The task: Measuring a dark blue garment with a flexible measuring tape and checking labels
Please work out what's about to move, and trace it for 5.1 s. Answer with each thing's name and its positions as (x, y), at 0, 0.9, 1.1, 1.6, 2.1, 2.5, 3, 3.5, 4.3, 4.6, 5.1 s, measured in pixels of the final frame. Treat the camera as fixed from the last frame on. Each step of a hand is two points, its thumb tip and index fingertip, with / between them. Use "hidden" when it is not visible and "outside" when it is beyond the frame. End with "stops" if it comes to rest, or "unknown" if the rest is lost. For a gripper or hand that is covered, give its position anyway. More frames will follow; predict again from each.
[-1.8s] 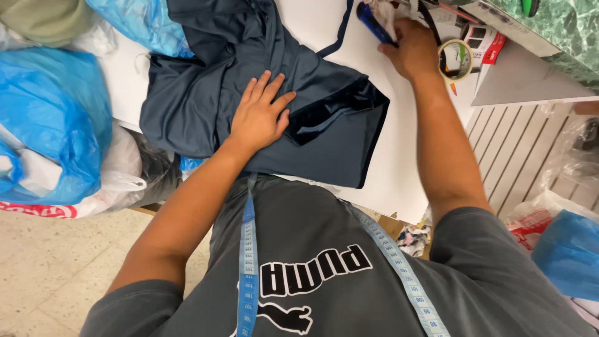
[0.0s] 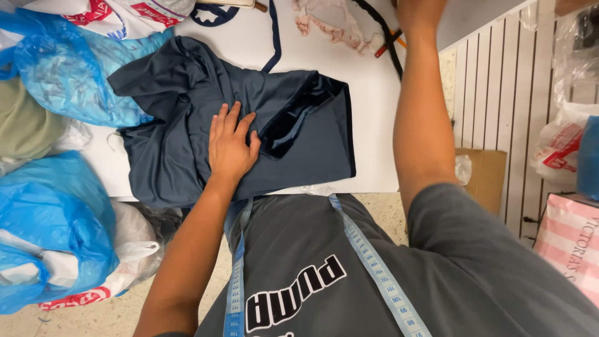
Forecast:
dark blue garment: (239, 126) (239, 126) (239, 126) (239, 126) (239, 126) (239, 126) (239, 126) (239, 126) (290, 112) (292, 113) (286, 109)
black fabric strip: (386, 33) (386, 33) (385, 33) (366, 67) (380, 40) (380, 40) (363, 29) (377, 34) (396, 41) stops

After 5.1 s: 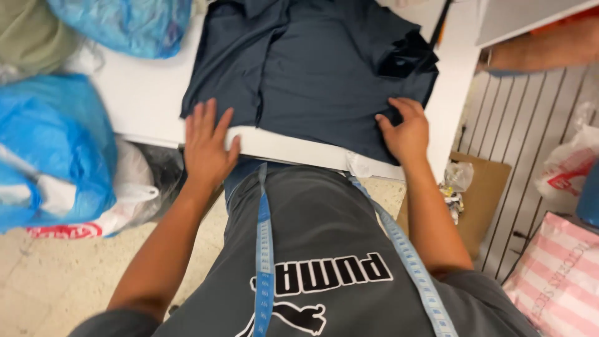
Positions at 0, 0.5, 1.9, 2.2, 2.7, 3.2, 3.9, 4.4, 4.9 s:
dark blue garment: (309, 75) (302, 81) (277, 76) (282, 79) (282, 83) (280, 84) (280, 85) (286, 83) hidden
left hand: (236, 138)/(230, 109) (230, 178)/(238, 154) (189, 81)/(218, 91) (214, 92)/(224, 92) (212, 97)/(220, 90) (211, 97)/(221, 93) (209, 100)/(221, 98) (208, 100)/(206, 90) unknown
right hand: (381, 115)/(390, 101) (395, 88)/(403, 82) (240, 93)/(239, 88) (234, 118)/(231, 112) (230, 115)/(230, 110) (226, 122)/(225, 120) (223, 134)/(225, 121) (253, 116)/(251, 99) unknown

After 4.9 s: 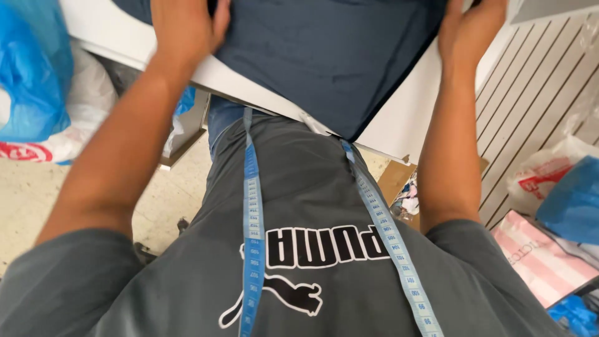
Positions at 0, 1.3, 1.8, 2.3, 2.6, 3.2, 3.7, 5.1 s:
dark blue garment: hidden (297, 41) (299, 27) (303, 24) (325, 13) (325, 26) (325, 38) (302, 25)
small white tailor's chalk: hidden hidden (390, 114) (392, 112) hidden hidden hidden (409, 127)

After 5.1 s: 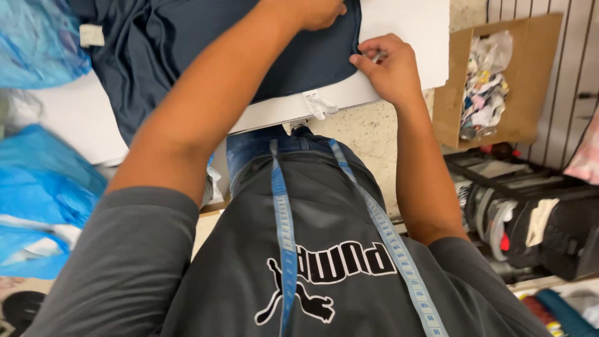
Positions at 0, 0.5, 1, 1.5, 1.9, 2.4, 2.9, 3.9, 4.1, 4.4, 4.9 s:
dark blue garment: (206, 47) (280, 64) (250, 42) (234, 76) stops
blue measuring tape: (284, 223) (284, 223) (284, 223) (284, 223) (284, 223) (284, 223) (305, 219) (342, 217) (353, 216) (360, 223) (346, 197)
small white tailor's chalk: (379, 57) (373, 74) hidden hidden hidden hidden hidden hidden hidden hidden hidden
right hand: (353, 59)/(358, 49) (350, 78)/(360, 71) (358, 56)/(362, 64) (349, 87)/(347, 60) (364, 99)/(353, 66) (375, 99)/(367, 74) (316, 177)/(313, 177) (371, 164)/(363, 152) (354, 174)/(350, 154) (347, 133)/(349, 114) (375, 85)/(364, 82)

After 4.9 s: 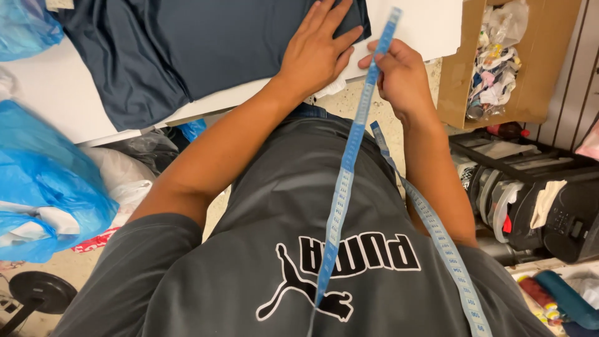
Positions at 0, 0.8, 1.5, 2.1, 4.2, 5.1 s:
blue measuring tape: (346, 178) (312, 182) (326, 182) (355, 189) (364, 180) (366, 178)
left hand: (353, 44)/(361, 26) (345, 34)/(352, 17) (333, 13)/(327, 20) (335, 41)/(355, 24) (337, 42)/(353, 20) (338, 42)/(357, 17)
right hand: (380, 53)/(367, 50) (363, 58)/(355, 67) (370, 43)/(364, 61) (363, 41)/(364, 57) unknown

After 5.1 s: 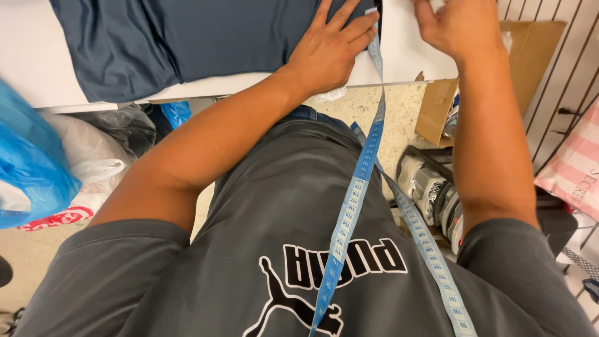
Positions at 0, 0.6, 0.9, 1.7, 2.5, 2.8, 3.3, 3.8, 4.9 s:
dark blue garment: (215, 37) (215, 37) (215, 37) (252, 22) (253, 36) stops
blue measuring tape: (358, 187) (344, 185) (350, 191) (365, 163) (334, 172) (330, 171) (326, 174) (322, 177) (321, 173)
left hand: (353, 48)/(377, 27) (276, 35)/(296, 15) (147, 46)/(149, 27) (193, 50)/(182, 8) (220, 80)/(225, 83) (232, 76)/(230, 65) (237, 83)/(234, 69) (235, 80)/(233, 69) (236, 83)/(238, 71)
right hand: outside/(435, 0) (366, 69)/(365, 97) (370, 77)/(372, 92) outside (239, 79)/(242, 99) (240, 82)/(241, 101) (243, 83)/(240, 100) (241, 82)/(244, 102) (243, 85)/(243, 104)

